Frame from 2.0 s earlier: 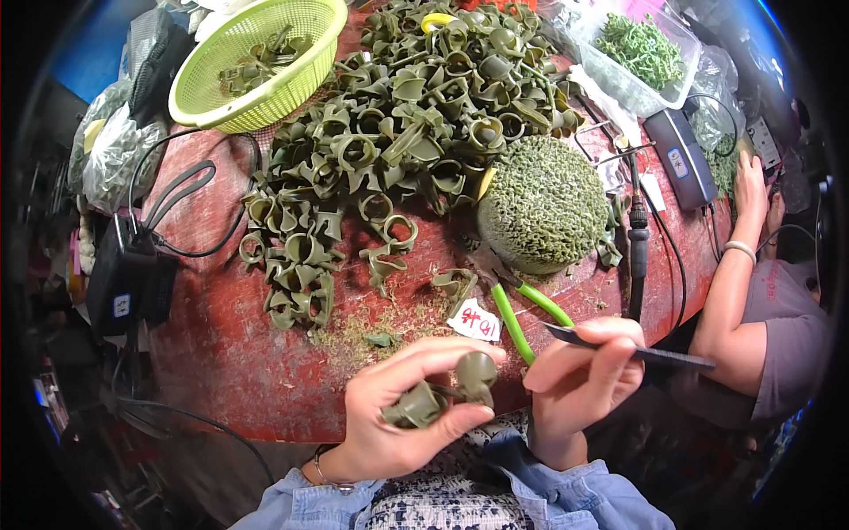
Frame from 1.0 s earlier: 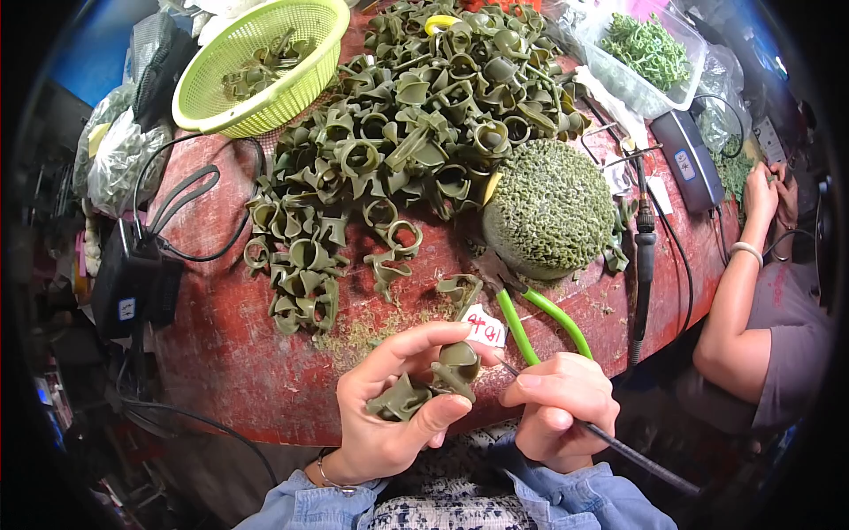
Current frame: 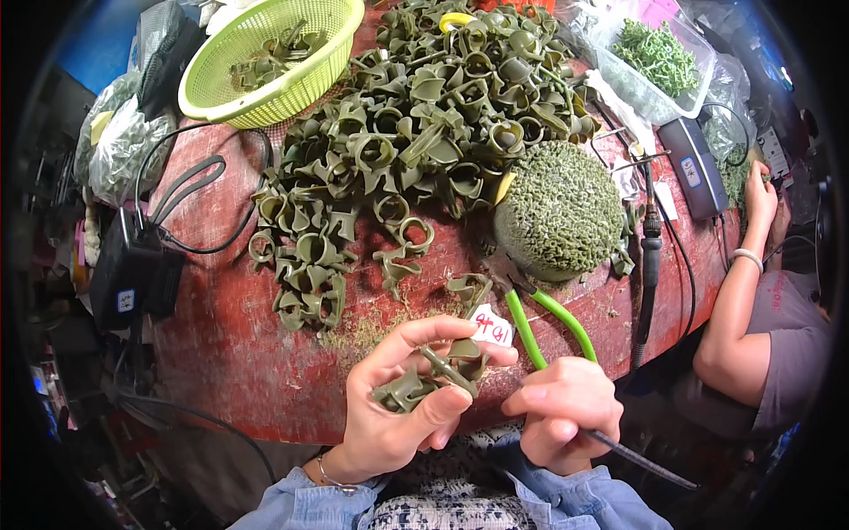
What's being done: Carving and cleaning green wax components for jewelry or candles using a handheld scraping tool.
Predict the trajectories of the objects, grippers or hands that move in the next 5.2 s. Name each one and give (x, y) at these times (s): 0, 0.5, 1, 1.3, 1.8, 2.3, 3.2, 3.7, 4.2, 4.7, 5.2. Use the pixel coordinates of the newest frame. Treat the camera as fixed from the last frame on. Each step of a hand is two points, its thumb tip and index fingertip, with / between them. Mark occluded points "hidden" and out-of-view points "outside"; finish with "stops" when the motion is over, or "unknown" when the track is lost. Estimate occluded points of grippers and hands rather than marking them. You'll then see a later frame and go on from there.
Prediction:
dark metal scraping tool: (597, 437) (589, 434) (529, 408) (537, 404) (592, 404) (614, 381) (622, 389) (619, 390) (622, 394) (594, 395) (563, 392)
olive green wax components: (438, 375) (436, 366) (442, 368) (460, 373) (456, 375) (460, 374) (459, 378) (465, 374) (457, 374) (459, 378) (463, 379)
left hand: (462, 389)/(461, 322) (454, 381)/(458, 318) (471, 390)/(473, 323) (499, 421)/(469, 316) (488, 398)/(469, 346) (478, 398)/(477, 346) (479, 395)/(481, 348) (484, 393)/(490, 344) (477, 396)/(479, 342) (482, 404)/(481, 339) (495, 388)/(494, 324)
right hand: (533, 428)/(531, 389) (525, 420)/(524, 387) (460, 400)/(483, 362) (469, 396)/(502, 361) (551, 390)/(561, 330) (545, 386)/(523, 373) (561, 378)/(530, 366) (587, 383)/(542, 367) (577, 388)/(539, 369) (553, 364)/(545, 342) (500, 373)/(517, 348)

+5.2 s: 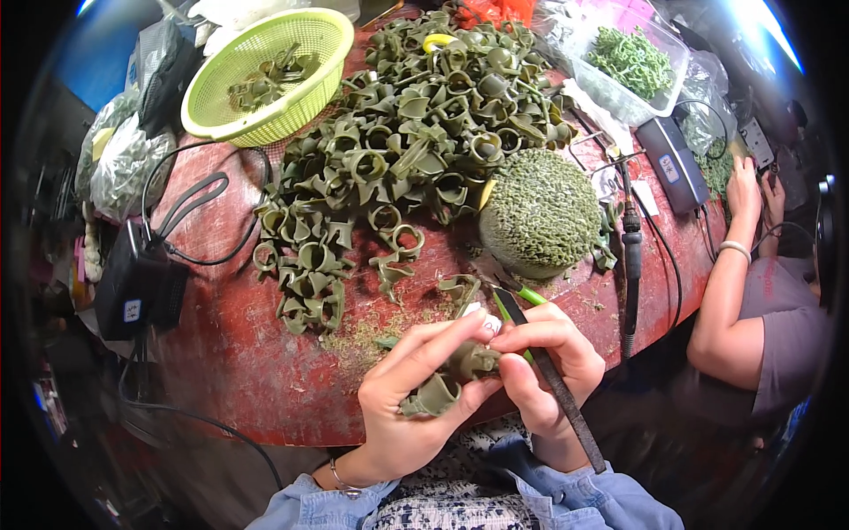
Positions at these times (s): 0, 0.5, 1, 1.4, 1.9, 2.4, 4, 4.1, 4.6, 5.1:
dark metal scraping tool: (552, 378) (548, 375) (550, 365) (542, 388) (563, 417) (598, 358) (598, 393) (590, 394) (594, 404) (585, 396)
olive green wax components: (458, 371) (457, 367) (459, 363) (444, 368) (438, 368) (464, 373) (454, 368) (453, 362) (456, 359) (445, 357)
left hand: (489, 380)/(482, 318) (491, 378)/(477, 314) (485, 379)/(471, 316) (439, 373)/(440, 331) (441, 371)/(432, 329) (491, 396)/(470, 341) (438, 353)/(470, 335) (440, 352)/(470, 336) (444, 354)/(462, 333) (420, 338)/(466, 341)
right hand: (491, 364)/(506, 339) (485, 373)/(495, 340) (491, 373)/(498, 349) (478, 367)/(483, 350) (512, 373)/(520, 326) (560, 366)/(537, 352) (529, 382)/(523, 366) (517, 382)/(521, 362) (507, 382)/(513, 364) (512, 392)/(515, 361)

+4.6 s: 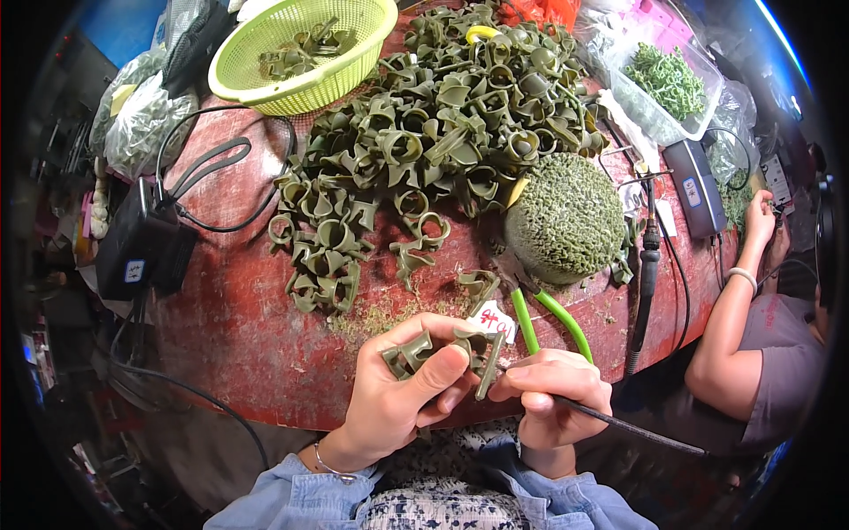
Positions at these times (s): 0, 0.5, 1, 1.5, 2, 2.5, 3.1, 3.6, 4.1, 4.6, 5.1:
dark metal scraping tool: (600, 415) (592, 407) (595, 401) (592, 401) (600, 419) (551, 400) (589, 407) (581, 430) (575, 427) (581, 421) (589, 414)
olive green wax components: (467, 355) (456, 353) (456, 348) (456, 344) (462, 349) (458, 360) (443, 363) (439, 364) (438, 367) (438, 370) (446, 376)
left hand: (457, 349)/(475, 330) (434, 331)/(478, 339) (429, 327)/(474, 349) (432, 320)/(475, 343) (467, 355)/(474, 330) (459, 362)/(466, 333) (453, 345)/(458, 339) (439, 347)/(447, 357) (439, 345)/(448, 353) (438, 342)/(451, 360) (457, 359)/(459, 369)
right hand: (516, 384)/(524, 366) (519, 395)/(528, 363) (520, 388)/(531, 352) (527, 376)/(530, 351) (551, 388)/(547, 353) (497, 374)/(511, 357) (504, 396)/(509, 376) (493, 408)/(511, 381) (484, 412)/(499, 381) (504, 416)/(507, 384) (515, 405)/(515, 384)

